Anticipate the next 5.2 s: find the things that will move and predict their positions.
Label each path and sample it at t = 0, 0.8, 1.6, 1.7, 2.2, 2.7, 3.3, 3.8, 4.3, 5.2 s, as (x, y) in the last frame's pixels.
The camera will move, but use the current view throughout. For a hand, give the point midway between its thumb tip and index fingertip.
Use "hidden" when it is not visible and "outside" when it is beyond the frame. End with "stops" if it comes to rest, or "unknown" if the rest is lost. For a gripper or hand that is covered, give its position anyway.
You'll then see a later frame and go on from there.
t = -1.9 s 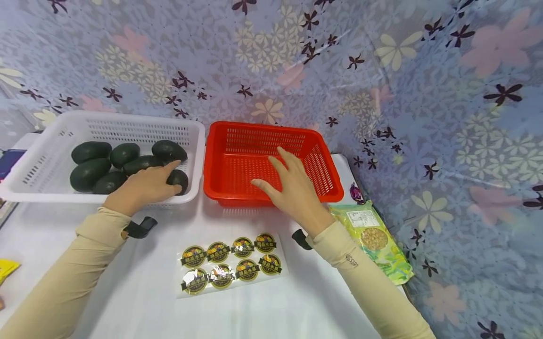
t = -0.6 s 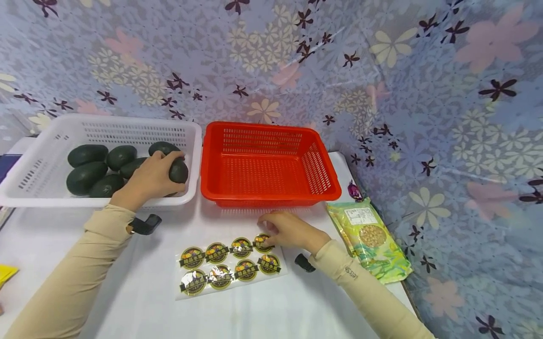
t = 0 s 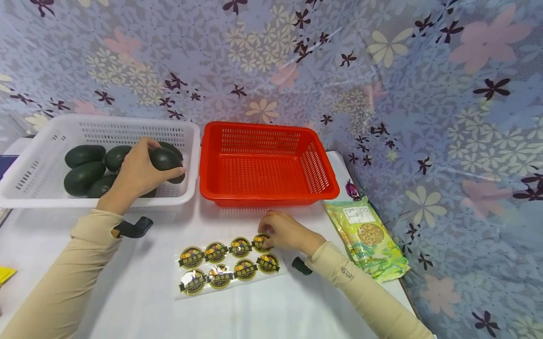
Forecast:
dark green avocado: (166, 161) (170, 159) (174, 156) (172, 156) (173, 157) (178, 161) (182, 165) (195, 171) (216, 183) (219, 186)
round black and gold sticker: (262, 243) (263, 243) (263, 244) (263, 245) (262, 241) (262, 237) (252, 228) (239, 206) (232, 191) (226, 190)
left hand: (180, 158) (178, 152) (182, 152) (183, 153) (186, 155) (192, 159) (198, 167) (212, 170) (233, 184) (238, 186)
right hand: (268, 240) (269, 241) (271, 243) (271, 243) (272, 239) (273, 236) (260, 224) (251, 196) (245, 185) (240, 184)

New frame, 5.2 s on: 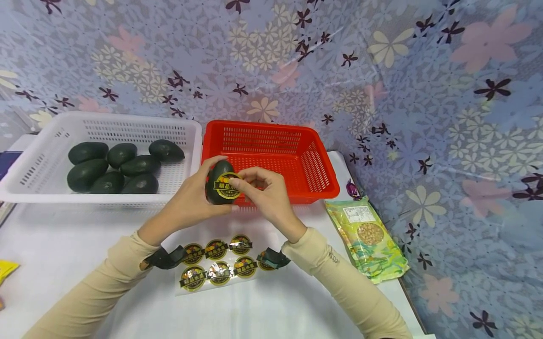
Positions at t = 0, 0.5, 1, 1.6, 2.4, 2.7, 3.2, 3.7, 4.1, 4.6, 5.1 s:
left hand: (239, 183) (240, 184) (240, 177) (238, 170) (237, 178) (234, 175) (231, 171) (229, 168) (230, 167) (231, 164) (230, 162)

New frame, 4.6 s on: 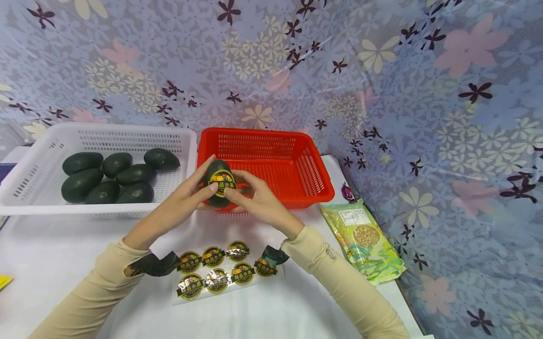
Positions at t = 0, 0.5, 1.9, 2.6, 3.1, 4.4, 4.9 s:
dark green avocado: (219, 184) (219, 182) (249, 183) (229, 193) (235, 189) stops
dark green avocado: (136, 194) (136, 194) (136, 194) (142, 191) (144, 191) (152, 183) (155, 181)
round black and gold sticker: (221, 184) (223, 181) (250, 177) (231, 191) (242, 183) stops
left hand: (226, 169) (224, 167) (165, 160) (160, 190) (160, 192) (166, 183) (163, 178)
right hand: (232, 182) (231, 180) (248, 176) (246, 186) (250, 216) (266, 265) (269, 266)

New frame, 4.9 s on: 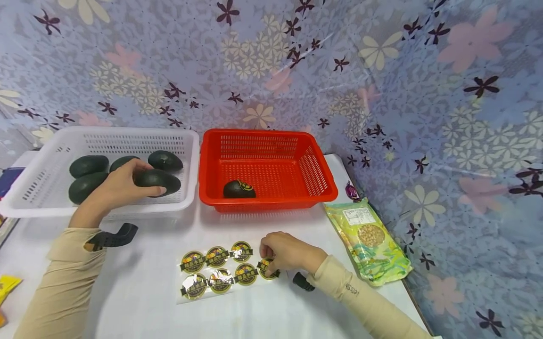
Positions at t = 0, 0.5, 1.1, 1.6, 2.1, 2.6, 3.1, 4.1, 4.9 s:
dark green avocado: (157, 183) (152, 171) (150, 169) (153, 168) (176, 168) (182, 166) (204, 179) (216, 178) (214, 179)
round black and gold sticker: (268, 268) (268, 269) (270, 272) (274, 258) (255, 221) (247, 196) (232, 188) (222, 183) (216, 183)
left hand: (166, 179) (162, 166) (159, 164) (166, 163) (186, 165) (192, 160) (214, 172) (226, 180) (229, 173)
right hand: (272, 266) (271, 264) (277, 270) (280, 253) (258, 218) (252, 190) (245, 186) (234, 176) (233, 177)

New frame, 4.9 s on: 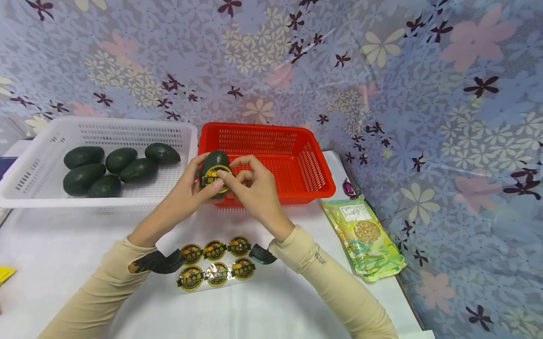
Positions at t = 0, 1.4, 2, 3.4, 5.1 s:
dark green avocado: (215, 174) (217, 173) (218, 174) (256, 166) (267, 188)
round black and gold sticker: (216, 178) (217, 180) (219, 177) (246, 168) hidden
left hand: (229, 169) (222, 159) (227, 163) (197, 162) (130, 184)
right hand: (233, 172) (237, 177) (237, 183) (260, 164) (251, 193)

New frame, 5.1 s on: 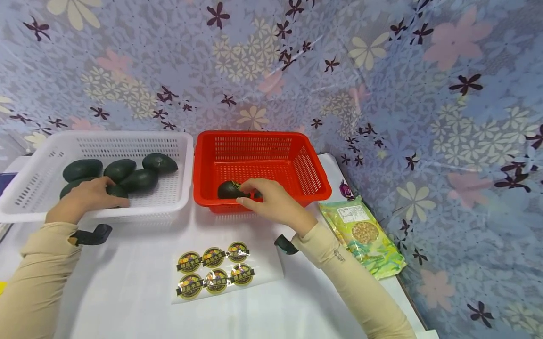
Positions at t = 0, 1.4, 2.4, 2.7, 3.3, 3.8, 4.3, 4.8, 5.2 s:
dark green avocado: (110, 193) (143, 173) (155, 173) (159, 175) (188, 184) (205, 183) (208, 185) (210, 189) (211, 188)
round black and gold sticker: (238, 251) (238, 251) (235, 251) (241, 244) (222, 203) (219, 190) (219, 189) (216, 193) (217, 196)
left hand: (128, 193) (158, 159) (169, 165) (174, 167) (204, 182) (223, 186) (228, 187) (227, 180) (227, 175)
right hand: (246, 197) (247, 254) (246, 249) (248, 242) (233, 202) (227, 188) (228, 186) (231, 187) (234, 182)

